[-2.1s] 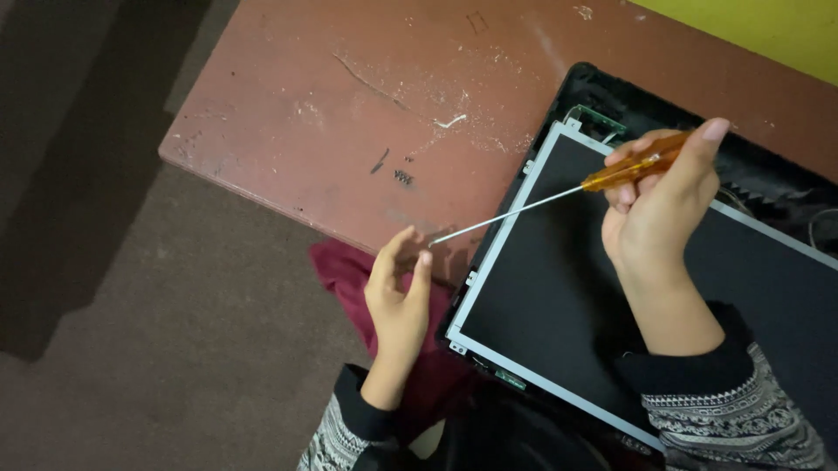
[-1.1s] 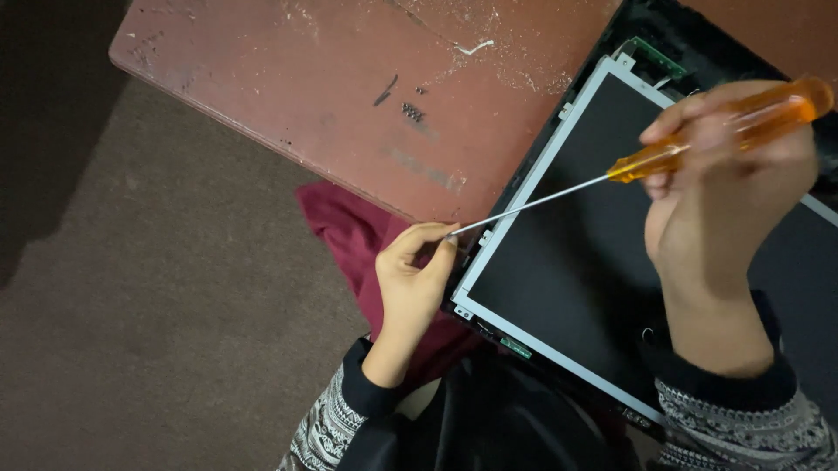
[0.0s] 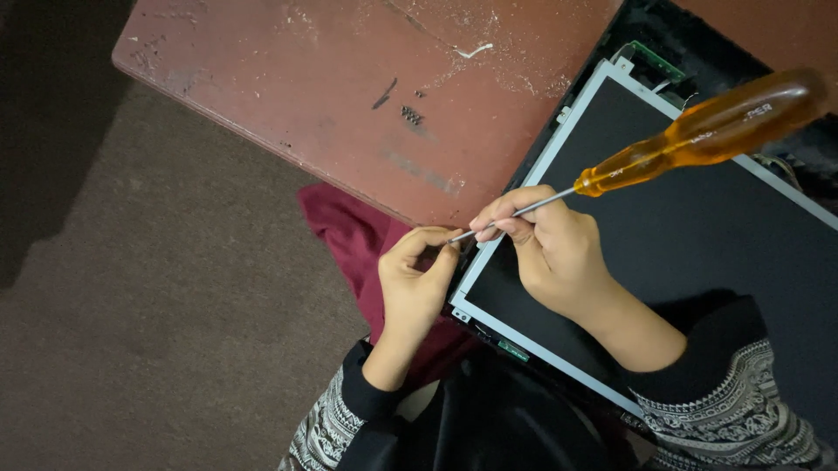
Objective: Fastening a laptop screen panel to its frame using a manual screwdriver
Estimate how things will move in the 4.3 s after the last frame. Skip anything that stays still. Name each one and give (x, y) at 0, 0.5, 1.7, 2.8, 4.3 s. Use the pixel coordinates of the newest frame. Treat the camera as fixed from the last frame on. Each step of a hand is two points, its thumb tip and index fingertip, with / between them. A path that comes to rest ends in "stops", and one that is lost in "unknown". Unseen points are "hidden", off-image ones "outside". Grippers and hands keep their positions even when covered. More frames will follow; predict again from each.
orange-handled screwdriver: (597, 181) (615, 182) (604, 183) (576, 205) (530, 258)
tiny dark screw: (452, 241) (455, 236) (486, 242) hidden hidden
left hand: (455, 243)/(462, 236) (458, 242)/(465, 225) (452, 237)/(457, 219) (464, 243)/(478, 233) (494, 245)/(496, 244)
right hand: (494, 211)/(491, 219) (506, 208)/(502, 215) (516, 212)/(514, 220) (500, 230)/(509, 240) (477, 252)/(523, 266)

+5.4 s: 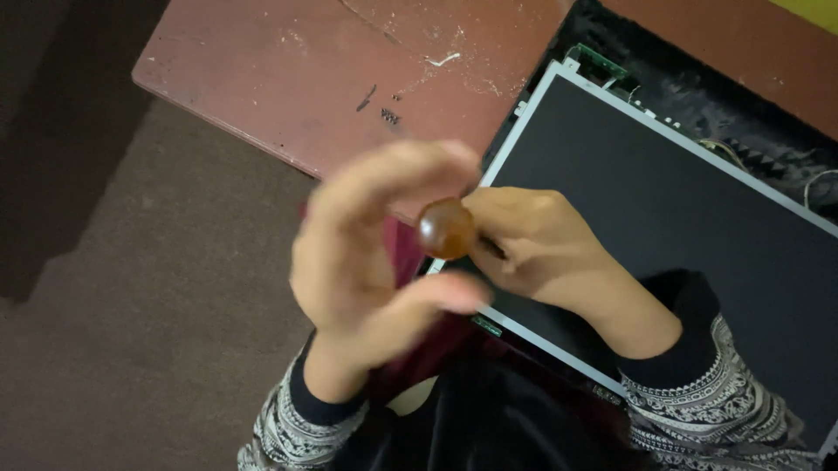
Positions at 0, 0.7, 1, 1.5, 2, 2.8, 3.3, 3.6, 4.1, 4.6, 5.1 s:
orange-handled screwdriver: (445, 229) (503, 193) (498, 212) (529, 246) (490, 207) (578, 143) (502, 39) (502, 39) outside outside (730, 25)
left hand: (480, 296)/(413, 156) (491, 231)/(489, 166) (508, 158)/(526, 219) (560, 183)/(622, 171) (398, 152)/(441, 144) (393, 92)/(400, 97) (556, 136)/(571, 108) (513, 131)/(513, 102) (326, 117)/(330, 103) (389, 106)/(393, 99) (391, 105)/(396, 101)
right hand: (475, 232)/(469, 236) (469, 232)/(474, 215) (474, 223)/(477, 204) (655, 227)/(638, 136) (480, 200)/(535, 151) (487, 203)/(478, 195) (531, 139)/(514, 146) (516, 152)/(500, 136) (481, 58)/(487, 61) (608, 47)/(602, 59) (588, 65)/(567, 79)

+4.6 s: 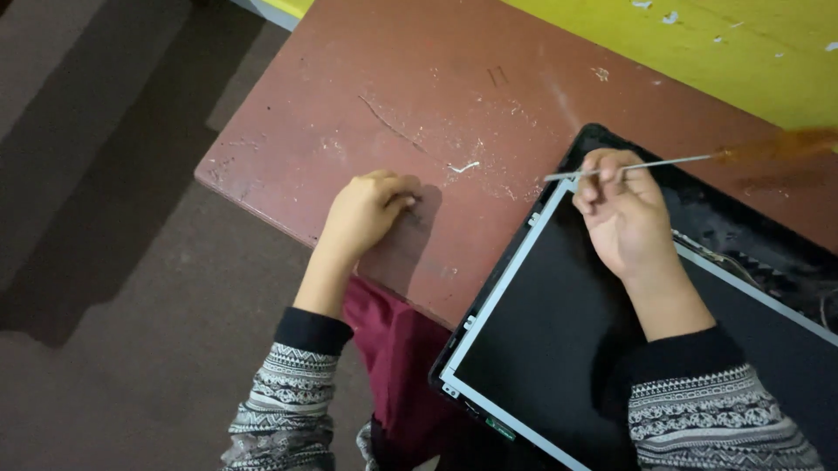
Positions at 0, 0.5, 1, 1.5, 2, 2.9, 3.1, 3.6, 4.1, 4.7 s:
orange-handled screwdriver: (727, 156) (719, 180) (642, 263) (606, 317) (664, 304) (575, 286) (559, 307) (563, 301) (537, 293) (531, 329)
tiny dark screw: hidden hidden hidden (458, 323) (476, 307) (482, 301) hidden hidden hidden hidden
left hand: (411, 201)/(416, 195) (413, 207)/(418, 204) (446, 325)/(452, 328) (450, 326)/(460, 329) (452, 325)/(457, 293) (468, 333)/(462, 296) (468, 330)/(464, 300) (475, 297)/(494, 301) (485, 301)/(482, 304) (494, 309)/(492, 294)
right hand: (612, 169)/(608, 177) (594, 185)/(575, 193) (524, 297)/(498, 296) (499, 324)/(482, 322) (529, 304)/(504, 295) (506, 291)/(497, 294) (484, 306)/(493, 303) (487, 300)/(479, 300) (470, 303)/(489, 304) (484, 305)/(497, 300)

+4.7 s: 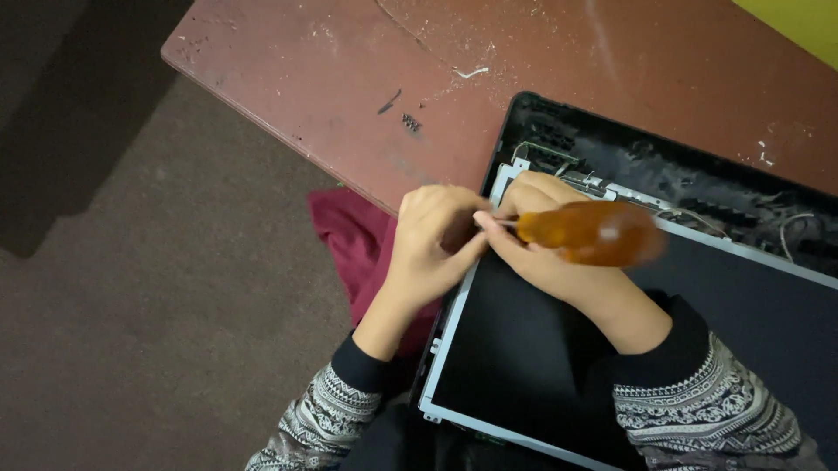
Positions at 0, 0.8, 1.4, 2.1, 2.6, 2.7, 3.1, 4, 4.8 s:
orange-handled screwdriver: (537, 228) (560, 201) (544, 230) (585, 189) (771, 174) (755, 185) (676, 143) (638, 315) (632, 271)
laptop screen panel in black frame: (652, 314) (652, 314) (652, 314) (652, 314) (677, 327) (674, 328) (660, 270) (666, 261) (686, 266)
tiny dark screw: hidden hidden (488, 211) (504, 203) hidden hidden hidden (472, 305) (484, 251)
left hand: (493, 224)/(494, 205) (488, 209)/(492, 222) (409, 101)/(418, 78) (447, 90)/(443, 69) (478, 299)/(487, 301) (482, 305)/(490, 306) (541, 440)/(566, 436) (430, 257)/(422, 224) (463, 198)/(459, 161)
right hand: (484, 217)/(499, 211) (509, 235)/(520, 142) (540, 287)/(568, 216) (566, 170)/(654, 142) (832, 148)/(760, 161) (804, 166)/(747, 170) (672, 126)/(664, 135) (630, 340)/(598, 310) (618, 294)/(603, 261)

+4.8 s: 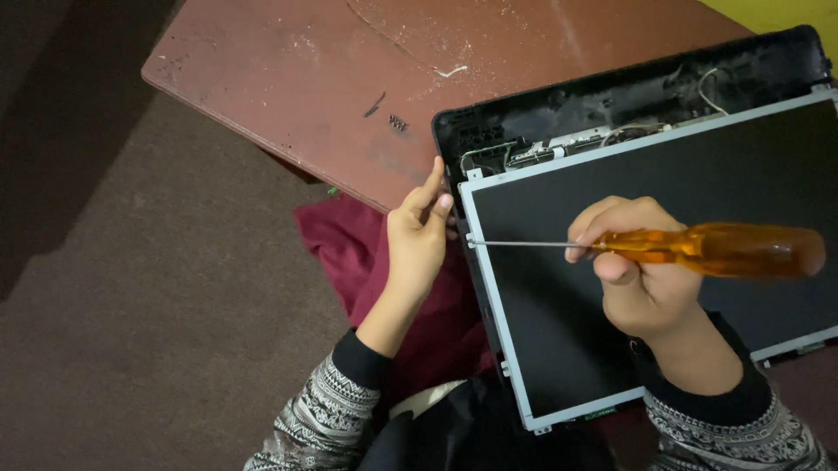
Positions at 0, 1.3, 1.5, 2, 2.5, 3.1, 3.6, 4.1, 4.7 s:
orange-handled screwdriver: (613, 245) (595, 230) (598, 230) (556, 232) (539, 217) (522, 205) (531, 205) (538, 216) (513, 222)
left hand: (446, 197)/(439, 162) (450, 191)/(444, 153) (450, 192)/(444, 154) (467, 228)/(488, 202) (487, 225)/(501, 230) (495, 216)/(510, 216) (490, 221)/(514, 222) (496, 226)/(518, 230) (473, 231)/(497, 235)
right hand: (603, 267)/(586, 240) (585, 261)/(567, 231) (586, 259)/(570, 229) (513, 262)/(532, 242) (603, 246)/(653, 98) (539, 123)/(666, 188) (538, 119)/(674, 192) (556, 132)/(661, 207) (627, 223)/(512, 201)

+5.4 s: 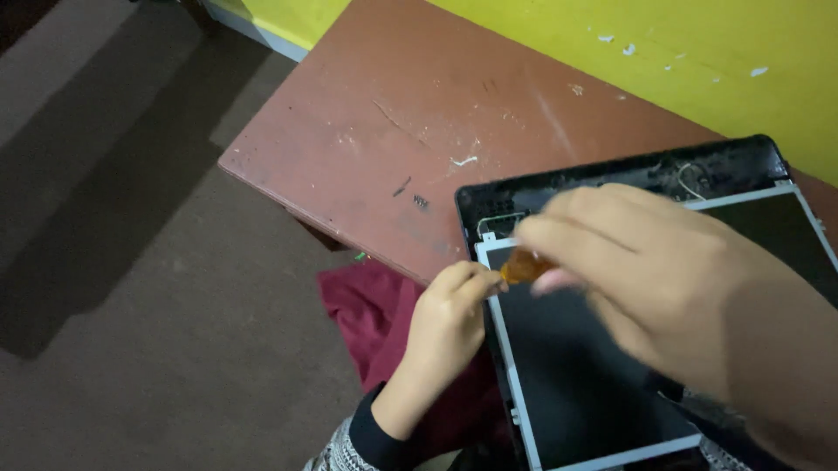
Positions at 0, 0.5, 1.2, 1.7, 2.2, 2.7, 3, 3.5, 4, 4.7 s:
orange-handled screwdriver: (515, 270) (501, 250) (535, 194) (642, 259) (633, 246) (622, 163) (607, 174) (592, 198) (574, 195) (538, 236)
tiny dark screw: hidden hidden hidden (475, 270) (476, 271) (494, 229) (494, 240) (496, 242) hidden hidden
left hand: (479, 291)/(500, 283) (479, 284)/(491, 256) (453, 265)/(447, 259) (463, 265)/(458, 261) (467, 263)/(462, 261) (445, 264)/(457, 261) (454, 271)/(461, 273) (460, 275)/(464, 278) (453, 234)/(460, 226) (486, 243)/(487, 234)
right hand: (567, 267)/(528, 255) (488, 275)/(485, 278) (490, 271)/(490, 271) (519, 259)/(508, 263) (517, 257)/(505, 263) (525, 208)/(514, 224) (519, 218)/(509, 235) (505, 229)/(501, 241) (498, 226)/(500, 243) (481, 229)/(510, 246)

